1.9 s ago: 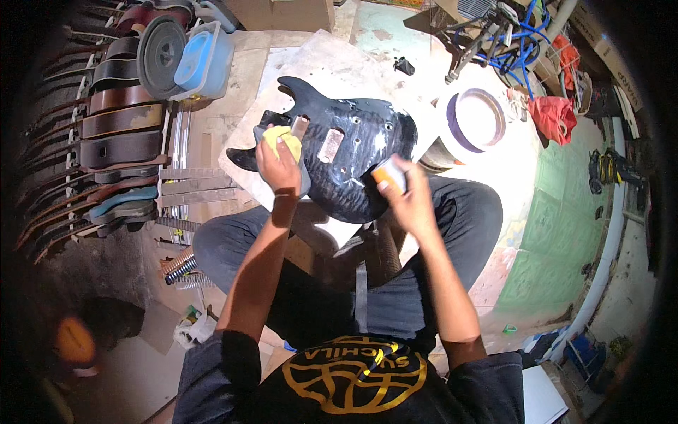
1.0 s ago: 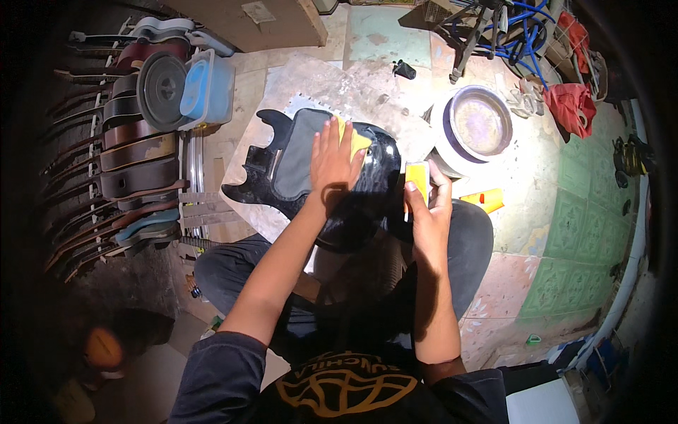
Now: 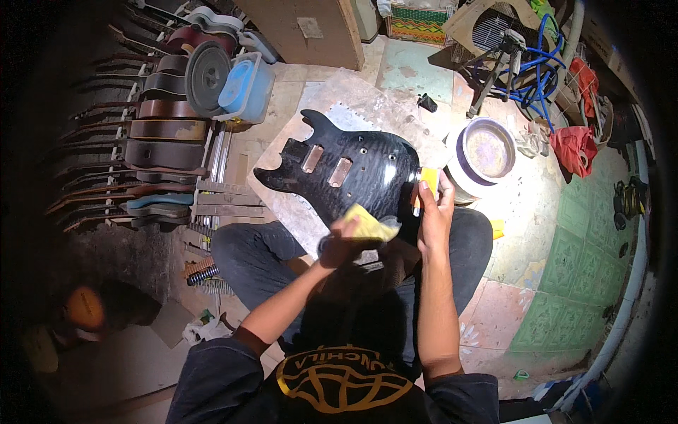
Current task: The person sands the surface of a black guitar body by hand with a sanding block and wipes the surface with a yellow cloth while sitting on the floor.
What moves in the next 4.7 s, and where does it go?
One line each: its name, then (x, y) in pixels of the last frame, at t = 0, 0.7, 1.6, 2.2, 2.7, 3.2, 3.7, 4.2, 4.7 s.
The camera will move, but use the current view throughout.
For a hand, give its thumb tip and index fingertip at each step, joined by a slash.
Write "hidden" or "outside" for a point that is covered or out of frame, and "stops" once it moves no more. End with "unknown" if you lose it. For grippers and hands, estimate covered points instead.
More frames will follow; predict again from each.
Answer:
yellow and grey cloth: (366, 228) (384, 144) (392, 153) (353, 235) (382, 184) (405, 141) (357, 224) (295, 184) (282, 146)
orange sanding block with sandpaper: (427, 185) (429, 190) (436, 190) (436, 182) (435, 187) (442, 187) (442, 184) (451, 187) (455, 190)
left hand: (359, 233)/(354, 224) (399, 179)/(405, 152) (413, 187)/(418, 164) (346, 206)/(353, 210) (380, 211)/(386, 183) (399, 166)/(407, 146) (390, 229)/(399, 216) (316, 174)/(306, 170) (395, 233)/(391, 195)
right hand: (421, 183)/(434, 172) (427, 187)/(438, 176) (436, 184)/(444, 176) (432, 181)/(442, 171) (434, 182)/(444, 173) (443, 181)/(450, 172) (435, 184)/(453, 168) (446, 187)/(462, 172) (450, 191)/(465, 177)

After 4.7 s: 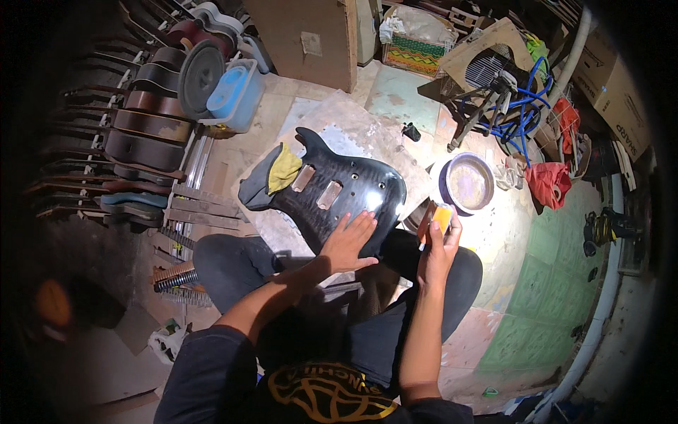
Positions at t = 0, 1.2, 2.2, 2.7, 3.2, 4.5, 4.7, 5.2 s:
left hand: (373, 257)/(371, 220) (389, 251)/(390, 214) (377, 176)/(339, 150) (378, 191)/(365, 158) (374, 183)/(362, 157) (370, 171)/(335, 150) (368, 170)/(333, 150) (375, 265)/(378, 232)

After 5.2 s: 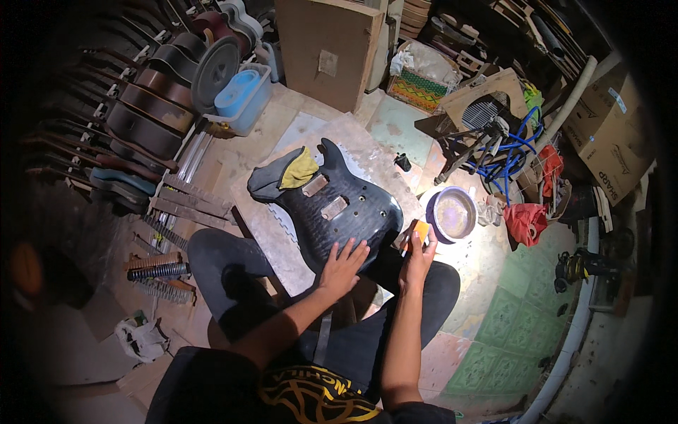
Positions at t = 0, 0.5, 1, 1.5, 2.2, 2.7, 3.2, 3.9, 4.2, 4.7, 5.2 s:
black guitar body: (339, 210) (328, 210) (322, 209) (325, 210) (325, 210) (325, 210) (320, 217) (322, 214) (326, 216) stops
orange sanding block with sandpaper: (417, 232) (424, 245) (437, 242) (362, 258) (379, 257) (396, 250) (453, 222) (440, 214) (390, 227) (388, 211) (389, 224)
left hand: (360, 280)/(367, 248) (329, 277)/(334, 248) (323, 249)/(292, 227) (355, 258)/(348, 245) (374, 250)/(376, 238) (357, 231)/(355, 220) (299, 207)/(265, 196) (315, 207)/(277, 194) (320, 208)/(284, 192) stops
right hand: (416, 233)/(426, 226) (432, 241)/(430, 235) (452, 240)/(438, 231) (357, 263)/(371, 238) (397, 252)/(378, 240) (403, 245)/(403, 231) (450, 227)/(459, 211) (435, 216)/(448, 201) (388, 237)/(394, 215) (386, 227)/(388, 204) (385, 230)/(386, 209)

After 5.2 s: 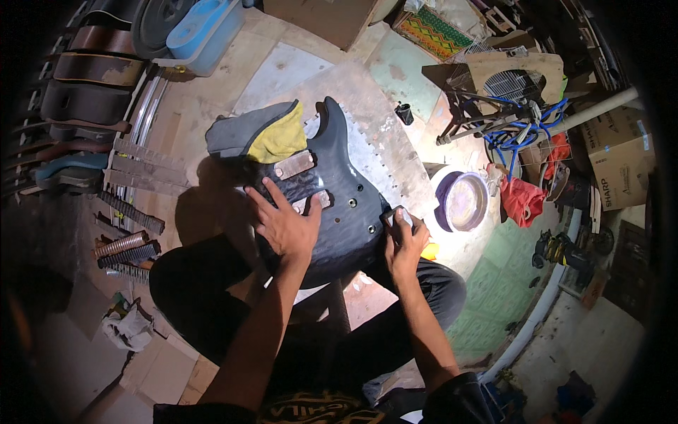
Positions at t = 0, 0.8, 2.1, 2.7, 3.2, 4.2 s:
orange sanding block with sandpaper: (398, 220) (367, 170) (359, 158) (363, 165) (364, 177) (392, 234)
right hand: (391, 224)/(398, 203) (360, 182)/(360, 156) (357, 173)/(358, 150) (361, 176)/(361, 155) (357, 181)/(358, 158) (383, 240)/(396, 221)

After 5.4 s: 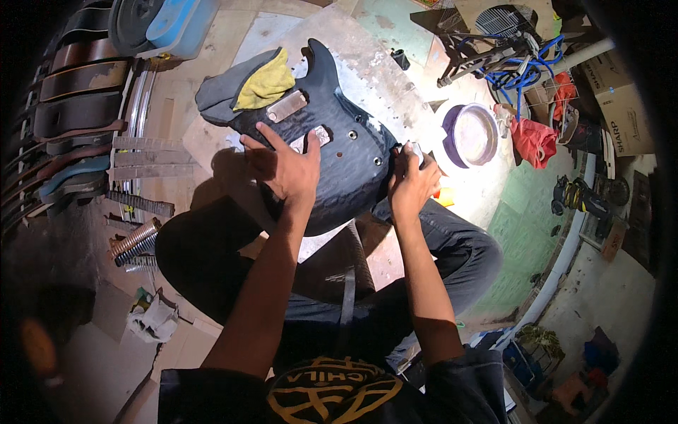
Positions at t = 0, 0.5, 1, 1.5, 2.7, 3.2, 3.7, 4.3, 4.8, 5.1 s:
orange sanding block with sandpaper: (408, 157) (392, 188) (386, 158) (378, 177) (368, 183) (371, 136) (371, 167) (360, 170) (363, 149) (382, 155)
right hand: (399, 175)/(408, 152) (383, 187)/(398, 170) (377, 168)/(391, 152) (371, 177)/(391, 163) (357, 180)/(369, 162) (361, 156)/(374, 138) (362, 167)/(373, 150) (351, 172)/(361, 152) (357, 162)/(371, 144) (373, 164)/(390, 151)

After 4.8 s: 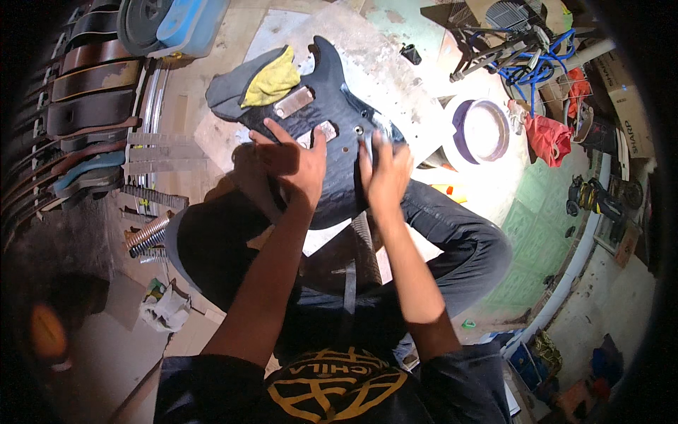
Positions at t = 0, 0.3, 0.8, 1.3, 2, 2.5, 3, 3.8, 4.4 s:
orange sanding block with sandpaper: (372, 143) (391, 149) (396, 157) (389, 181) (388, 171) (384, 147) (383, 137) (378, 159) (434, 115)
right hand: (367, 157)/(380, 139) (382, 159)/(399, 146) (387, 160)/(404, 147) (382, 175)/(399, 163) (382, 169)/(398, 153) (377, 159)/(390, 139) (378, 144)/(389, 126) (376, 157)/(388, 141) (423, 118)/(444, 107)

